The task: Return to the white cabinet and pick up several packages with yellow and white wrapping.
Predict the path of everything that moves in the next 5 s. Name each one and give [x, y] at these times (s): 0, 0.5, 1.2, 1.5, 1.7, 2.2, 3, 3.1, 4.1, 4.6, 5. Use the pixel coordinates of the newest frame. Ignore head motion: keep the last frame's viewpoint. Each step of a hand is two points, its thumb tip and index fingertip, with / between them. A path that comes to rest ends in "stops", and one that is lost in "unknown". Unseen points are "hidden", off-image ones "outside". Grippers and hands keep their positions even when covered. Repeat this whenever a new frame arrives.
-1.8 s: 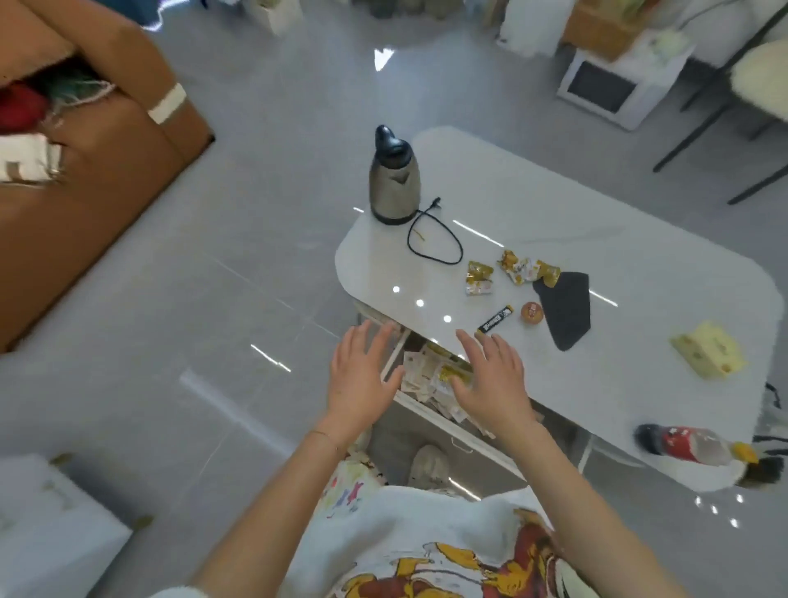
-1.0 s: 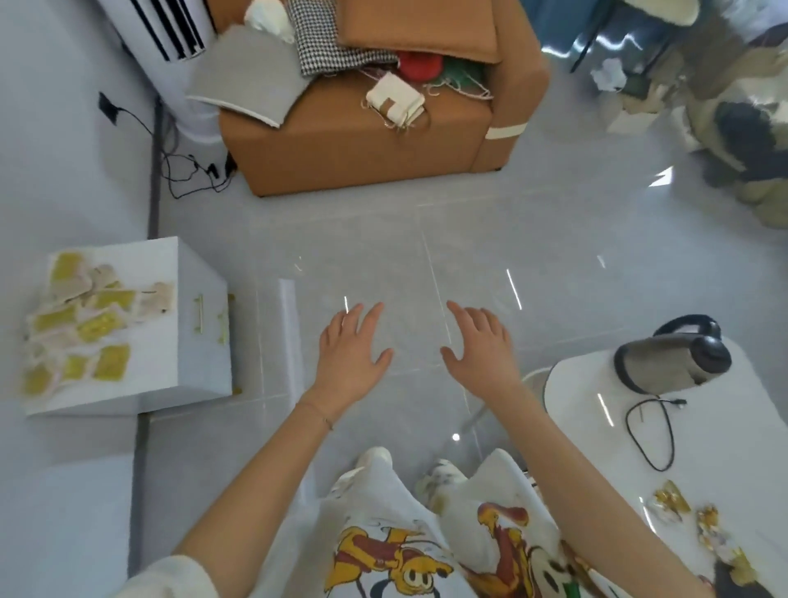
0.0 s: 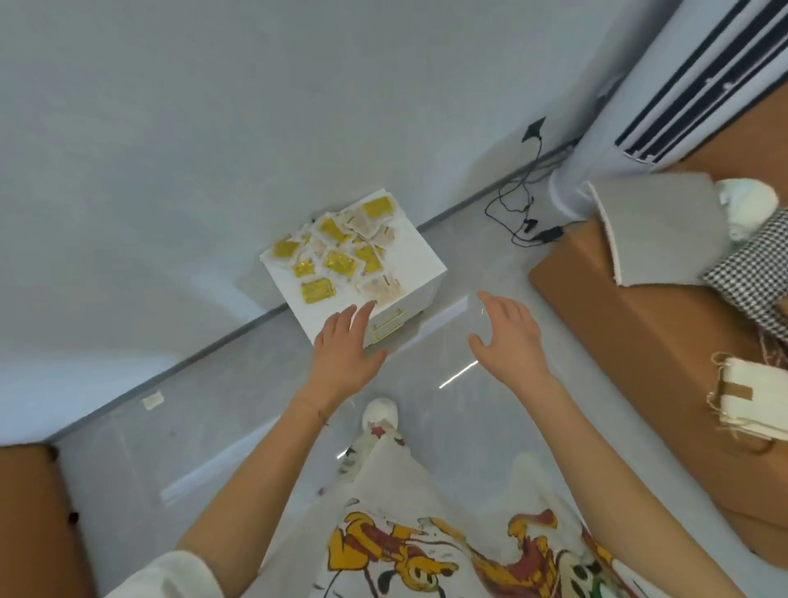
bunch of yellow and white packets: [341, 263] [341, 263] [341, 263] [341, 263] [337, 269] [331, 284] [319, 274] [315, 273] [265, 276] [203, 400] [133, 581]
bunch of white printed packets: [380, 289] [380, 289] [380, 289] [380, 289] [377, 286] [371, 271] [375, 249] [373, 245] [313, 211] [240, 299] [157, 450]
left hand: [383, 344]/[367, 300] [338, 274]/[319, 244] [343, 270]/[311, 270] [343, 269]/[305, 274] [338, 274]/[300, 281] [330, 289]/[314, 292] [320, 282]/[312, 274] [317, 282]/[307, 274] [267, 286]/[250, 292] [212, 409]/[181, 432] [145, 588]/outside
right hand: [474, 333]/[485, 291] [422, 248]/[427, 214] [376, 270]/[389, 252] [374, 283]/[379, 256] [375, 280]/[381, 253] [373, 274]/[384, 251] [378, 247]/[380, 244] [376, 244]/[378, 240] [319, 206]/[318, 195] [245, 287]/[238, 277] [152, 436]/[140, 414]

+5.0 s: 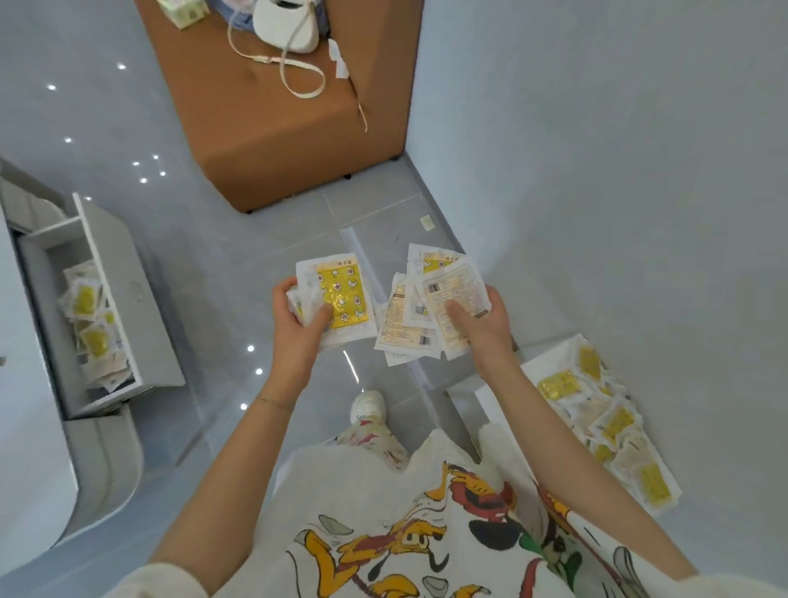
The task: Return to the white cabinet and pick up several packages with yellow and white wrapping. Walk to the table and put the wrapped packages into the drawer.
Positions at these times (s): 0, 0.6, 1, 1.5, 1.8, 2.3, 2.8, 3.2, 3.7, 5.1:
bunch of yellow and white packets: [336, 297] [189, 252] [139, 221] [58, 246] outside [40, 327] [89, 338] [77, 335] outside hidden
bunch of white printed packets: [432, 305] [282, 221] [205, 168] [94, 160] [7, 158] [18, 220] [69, 266] [63, 276] outside hidden
left hand: [329, 306]/[302, 281] [187, 262]/[151, 248] [138, 229]/[104, 229] [56, 256]/[29, 263] outside [41, 331]/[38, 345] [90, 339]/[88, 354] [83, 336]/[74, 360] outside [192, 502]/[233, 544]
right hand: [446, 302]/[464, 287] [291, 218]/[306, 199] [213, 161]/[217, 143] [97, 149]/[95, 133] [8, 147]/[4, 129] [17, 211]/[14, 199] [68, 262]/[61, 255] [71, 270]/[61, 258] outside [57, 560]/outside

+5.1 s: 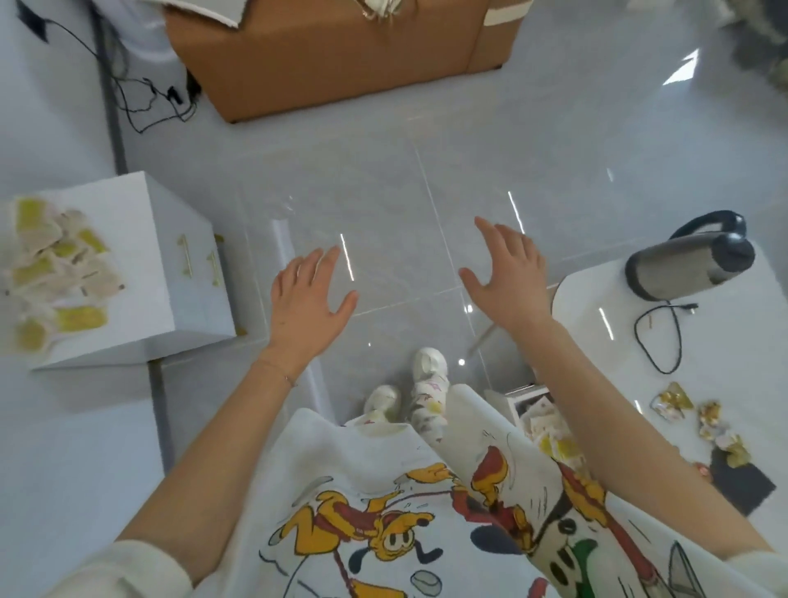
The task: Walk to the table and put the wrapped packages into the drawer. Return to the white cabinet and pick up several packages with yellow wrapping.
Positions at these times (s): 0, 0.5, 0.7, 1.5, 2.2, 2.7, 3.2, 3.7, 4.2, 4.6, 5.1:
bunch of yellow and white packets: [31, 333] [31, 333] [31, 333] [31, 333] [31, 333] [31, 333] [36, 328] [86, 325] [111, 313] [111, 300] [124, 291]
bunch of yellow and white packets: [31, 213] [31, 213] [31, 213] [31, 213] [31, 213] [31, 213] [55, 240] [67, 256] [81, 252] [135, 250] [130, 252]
left hand: [353, 290]/[332, 250] [275, 225]/[245, 208] [241, 216]/[209, 208] outside [11, 265]/outside [43, 314]/[30, 337] [39, 316]/[51, 325] [100, 321]/[94, 324] [122, 307]/[112, 320] [111, 296]/[106, 308] [118, 286]/[121, 304]
right hand: [465, 269]/[483, 220] [382, 178]/[378, 136] [341, 158]/[328, 118] [44, 109]/[4, 74] [8, 176]/outside [47, 231]/[26, 218] [60, 243]/[40, 228] [66, 257]/[39, 247] [76, 252]/[65, 246] [131, 247]/[128, 240] [127, 250]/[120, 249]

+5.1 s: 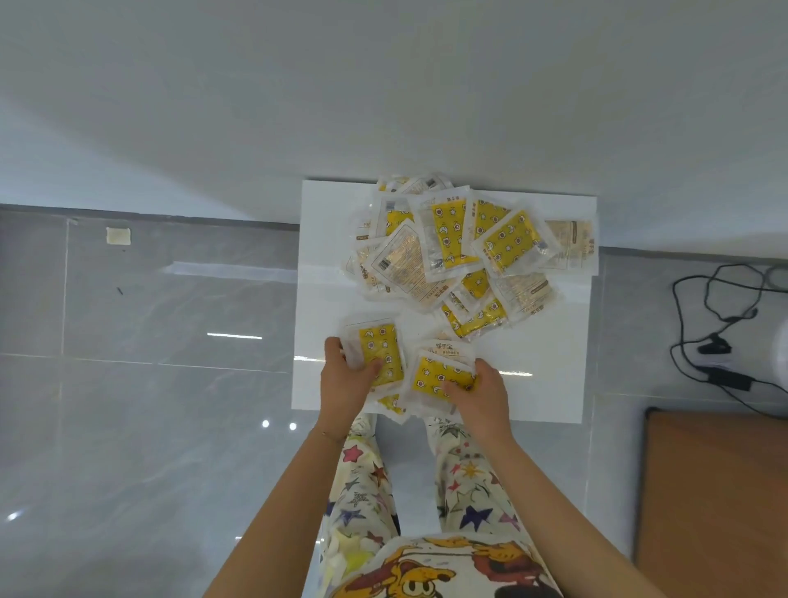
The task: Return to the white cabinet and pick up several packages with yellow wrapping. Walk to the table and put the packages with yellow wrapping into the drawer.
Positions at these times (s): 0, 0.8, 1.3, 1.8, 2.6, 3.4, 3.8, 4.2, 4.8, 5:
bunch of yellow and white packets: [378, 358] [290, 381] outside outside outside outside outside outside outside outside
bunch of yellow and white packets: [442, 377] [403, 333] [13, 525] hidden outside outside outside outside outside outside
left hand: [383, 361]/[358, 348] [300, 393]/[257, 357] outside outside outside outside outside outside outside outside
right hand: [443, 382]/[452, 367] [402, 339]/[412, 297] outside unknown

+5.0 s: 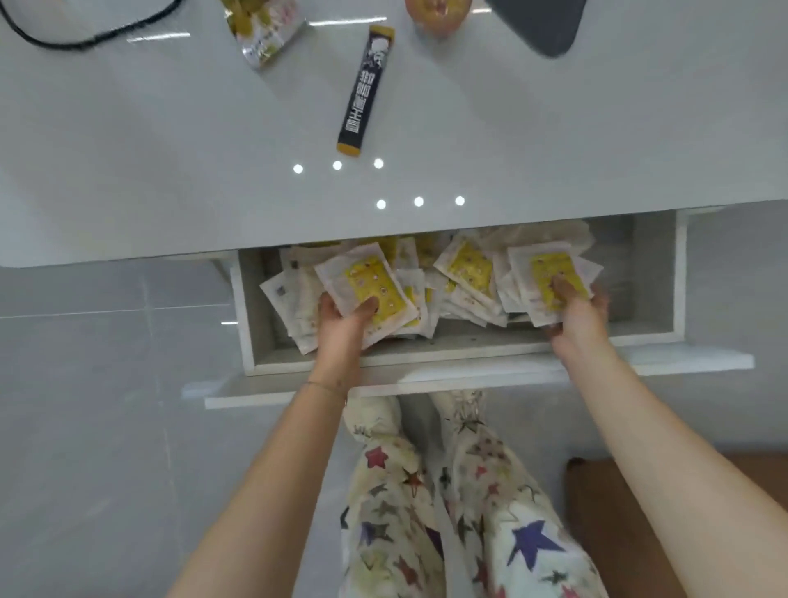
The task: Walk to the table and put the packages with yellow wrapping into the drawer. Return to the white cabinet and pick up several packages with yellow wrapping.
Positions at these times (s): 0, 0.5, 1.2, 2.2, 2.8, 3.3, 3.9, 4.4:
bunch of yellow and white packets: [552, 281] [517, 282] stops
left hand: [375, 301]/[352, 286] [361, 320]/[321, 259] unknown
right hand: [548, 280]/[574, 276] [528, 294]/[580, 223] unknown

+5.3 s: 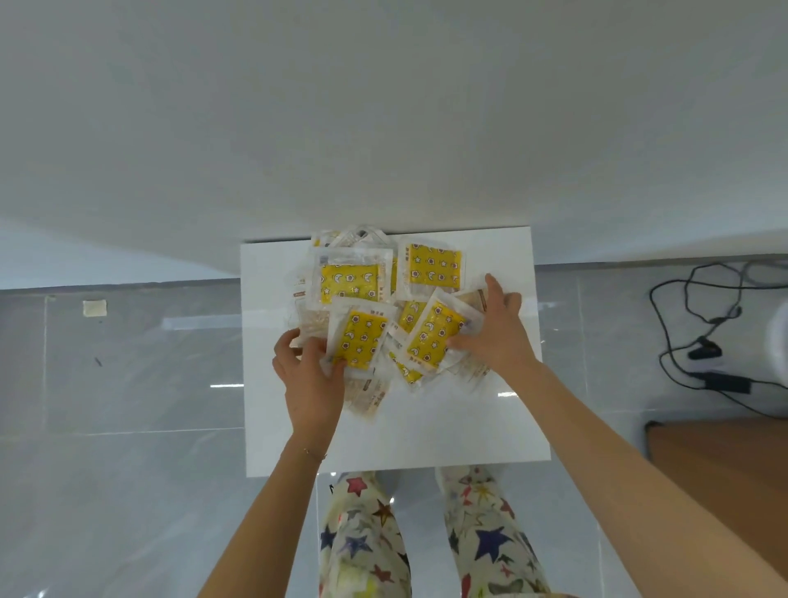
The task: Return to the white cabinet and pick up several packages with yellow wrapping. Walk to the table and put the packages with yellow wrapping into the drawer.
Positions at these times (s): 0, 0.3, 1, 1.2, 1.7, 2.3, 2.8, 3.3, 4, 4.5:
bunch of yellow and white packets: [358, 338] [345, 360] [354, 392] [340, 378] [130, 459] hidden hidden hidden hidden outside
bunch of yellow and white packets: [437, 333] [443, 352] [468, 347] [452, 334] [355, 394] hidden hidden hidden hidden outside
left hand: [341, 355]/[328, 346] [327, 378]/[317, 370] [348, 418]/[342, 397] [338, 404]/[324, 384] [149, 511]/[70, 473] unknown
right hand: [444, 337]/[485, 275] [452, 355]/[487, 293] [479, 359]/[492, 352] [470, 342]/[483, 323] [380, 417]/[403, 318] unknown

